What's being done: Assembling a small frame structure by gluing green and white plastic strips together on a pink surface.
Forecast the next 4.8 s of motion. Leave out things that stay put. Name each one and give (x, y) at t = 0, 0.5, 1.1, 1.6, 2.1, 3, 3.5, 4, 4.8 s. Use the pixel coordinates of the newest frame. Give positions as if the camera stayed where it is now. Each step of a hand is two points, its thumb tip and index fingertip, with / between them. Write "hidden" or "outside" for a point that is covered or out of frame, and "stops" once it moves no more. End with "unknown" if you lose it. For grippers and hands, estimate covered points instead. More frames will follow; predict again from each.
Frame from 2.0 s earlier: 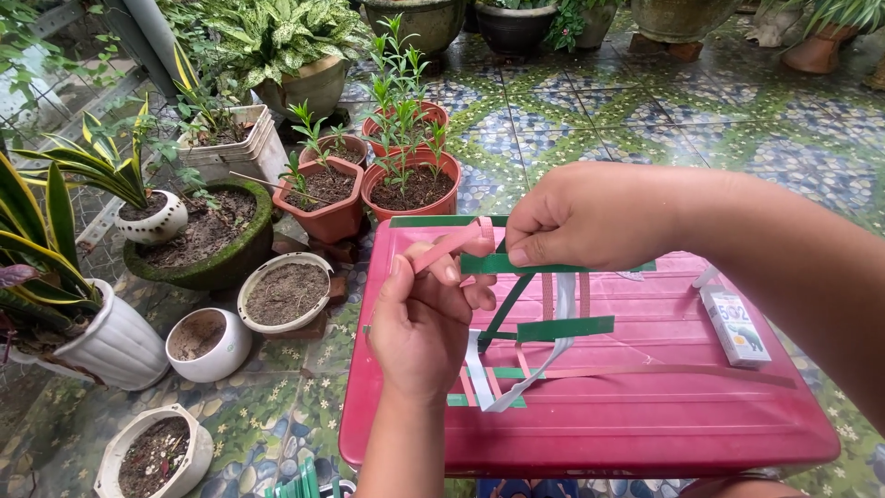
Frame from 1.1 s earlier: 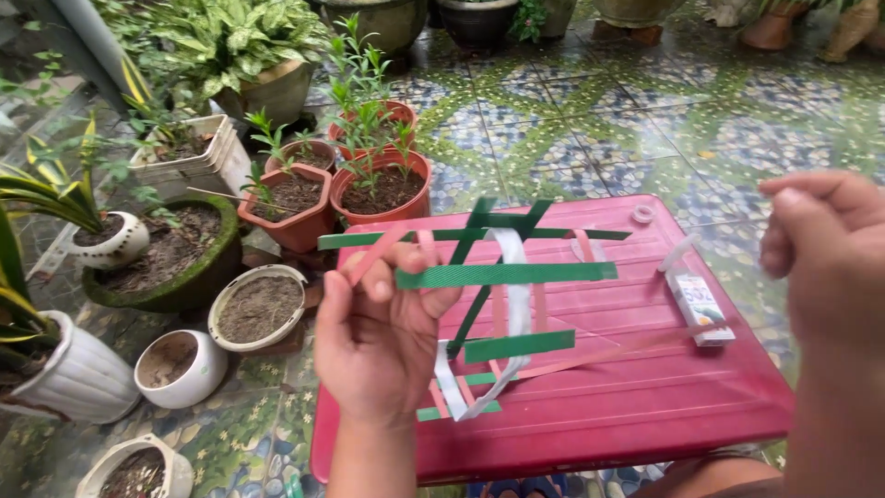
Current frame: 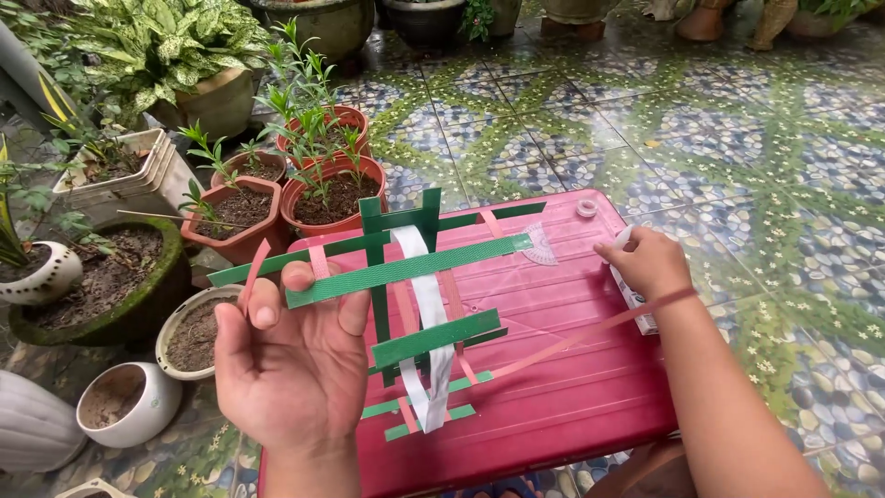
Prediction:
frame of green, white and pink plastic strips: (419, 299) (417, 303) (416, 304) (417, 306) (417, 306) (420, 305) (419, 308) (408, 314) (408, 316)
small white glue bottle: (617, 246) (621, 239) (586, 256) (581, 259) (589, 265) (595, 255) (679, 227) (606, 237) (418, 264)
small conical glue cap: (628, 231) (621, 225) (582, 245) (577, 248) (579, 253) (520, 282) (520, 282) (520, 282) hidden
left hand: (227, 303)/(269, 323) (231, 305)/(270, 288) (233, 303)/(269, 319) (236, 303)/(271, 320) (235, 304)/(270, 321) (237, 304)/(273, 319) (230, 306)/(270, 269) (233, 308)/(273, 323) (243, 311)/(285, 335)
right hand: (597, 247)/(620, 259) (613, 236)/(605, 233) (580, 252)/(571, 252) (571, 253)/(565, 247) (577, 259)/(576, 261) (590, 266)/(572, 243) (661, 244)/(659, 208) unknown

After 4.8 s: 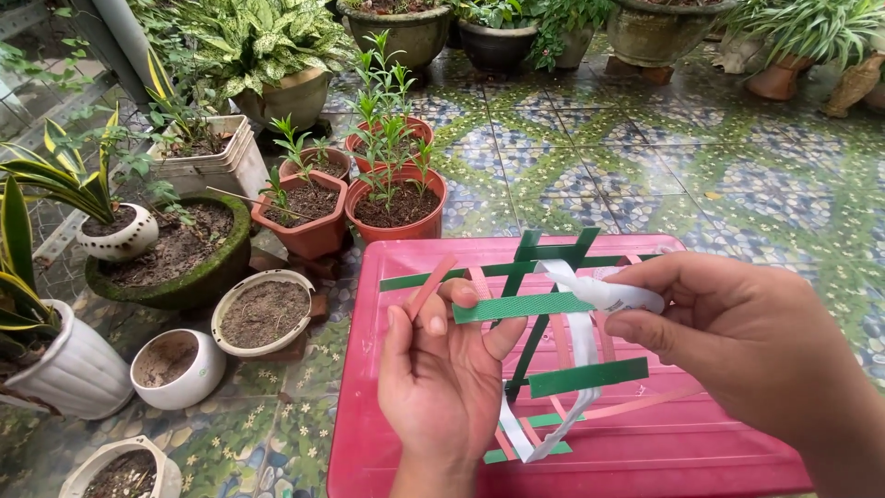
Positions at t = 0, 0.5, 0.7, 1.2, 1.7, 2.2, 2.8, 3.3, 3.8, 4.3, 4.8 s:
small white glue bottle: (611, 295) (600, 299) (601, 301) (598, 293) (588, 294) (584, 296) (580, 295) (579, 295) (573, 297) (566, 297) (562, 298)
right hand: (615, 330)/(610, 295) (612, 323)/(604, 295) (617, 326)/(608, 292) (618, 311)/(606, 290) (612, 306)/(597, 286) (607, 305)/(591, 288) (602, 306)/(587, 294) (602, 306)/(585, 294) (594, 306)/(580, 295) (584, 306)/(573, 293) (581, 307)/(570, 292)

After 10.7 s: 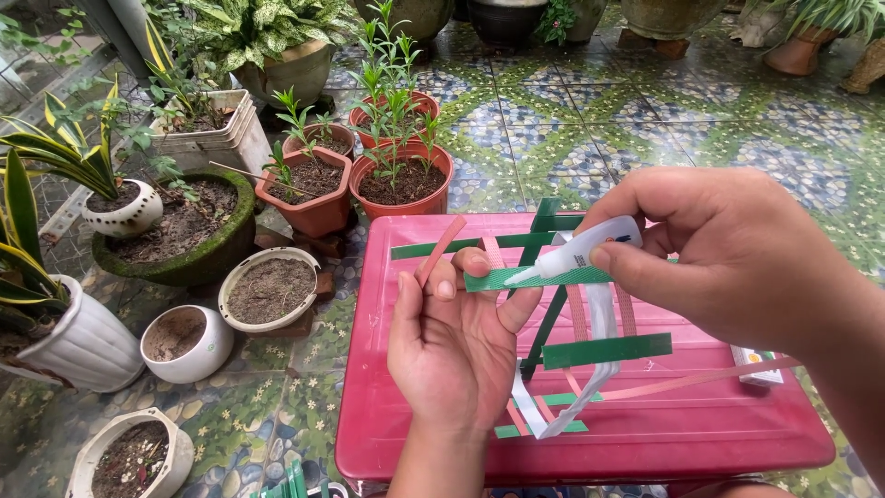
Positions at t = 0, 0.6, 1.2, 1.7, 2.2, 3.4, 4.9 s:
small white glue bottle: (579, 250) (579, 250) (578, 250) (579, 251) (578, 250) (581, 247) (620, 246)
right hand: (597, 255)/(589, 251) (600, 254)/(590, 248) (597, 253)/(586, 249) (598, 254)/(587, 249) (597, 252)/(587, 250) (598, 249)/(588, 248) (637, 248)/(621, 244)

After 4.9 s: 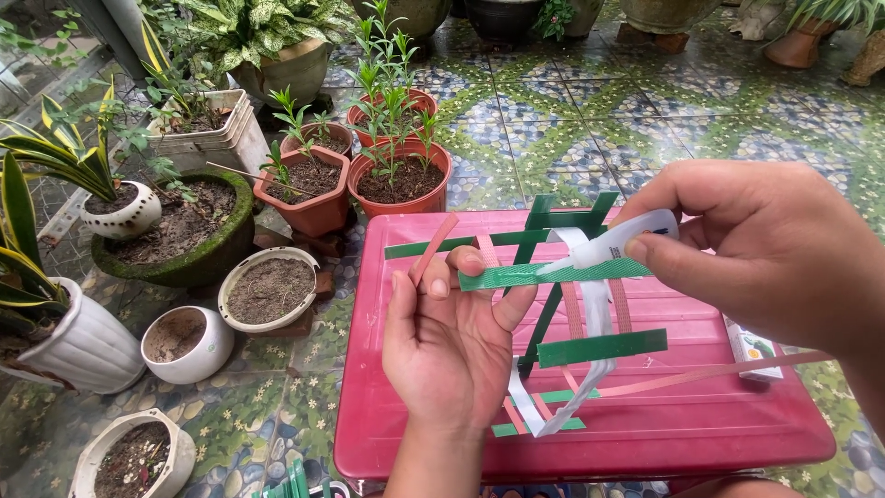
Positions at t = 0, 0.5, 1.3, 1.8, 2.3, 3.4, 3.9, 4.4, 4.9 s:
small white glue bottle: (614, 242) (623, 242) (618, 239) (622, 245) (622, 245) (623, 246) (621, 232) (598, 242) (593, 239)
right hand: (631, 244)/(615, 240) (641, 243)/(621, 237) (639, 240)/(618, 233) (639, 249)/(620, 240) (642, 249)/(622, 241) (641, 247)/(619, 241) (637, 237)/(621, 229) (616, 245)/(602, 246) (613, 241)/(601, 243)

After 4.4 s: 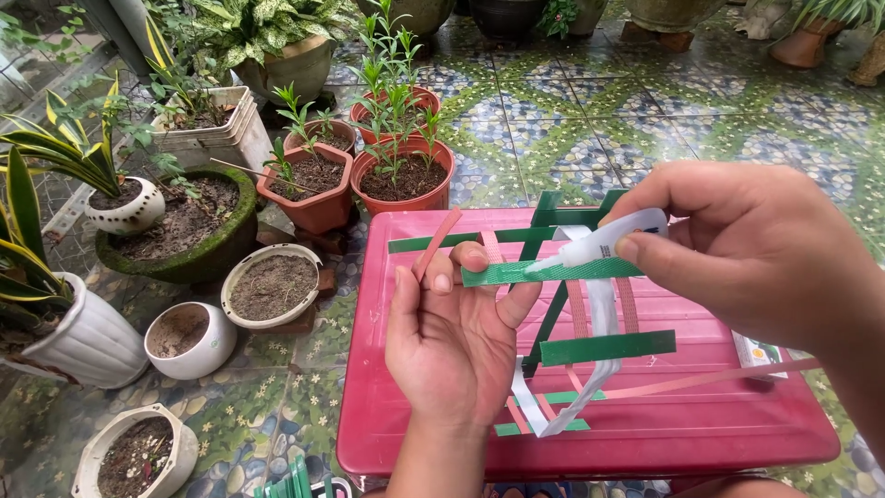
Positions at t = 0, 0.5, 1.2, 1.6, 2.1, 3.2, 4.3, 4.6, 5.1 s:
small white glue bottle: (606, 239) (601, 236) (783, 236) (877, 244) (771, 257) (695, 277) hidden hidden hidden
left hand: (406, 269)/(449, 287) (407, 268)/(449, 288) (409, 269)/(450, 290) (409, 269)/(447, 287) (408, 268)/(445, 290) (407, 265)/(447, 286) (419, 268)/(455, 304) (417, 269)/(461, 292) (434, 264)/(455, 272)
right hand: (624, 243)/(609, 244) (621, 239)/(608, 240) (800, 259)/(788, 235) (862, 264)/(836, 256) (760, 262)/(761, 259) (694, 283)/(719, 261) (485, 244)/(461, 232) (480, 234)/(481, 238) (536, 238)/(533, 248)

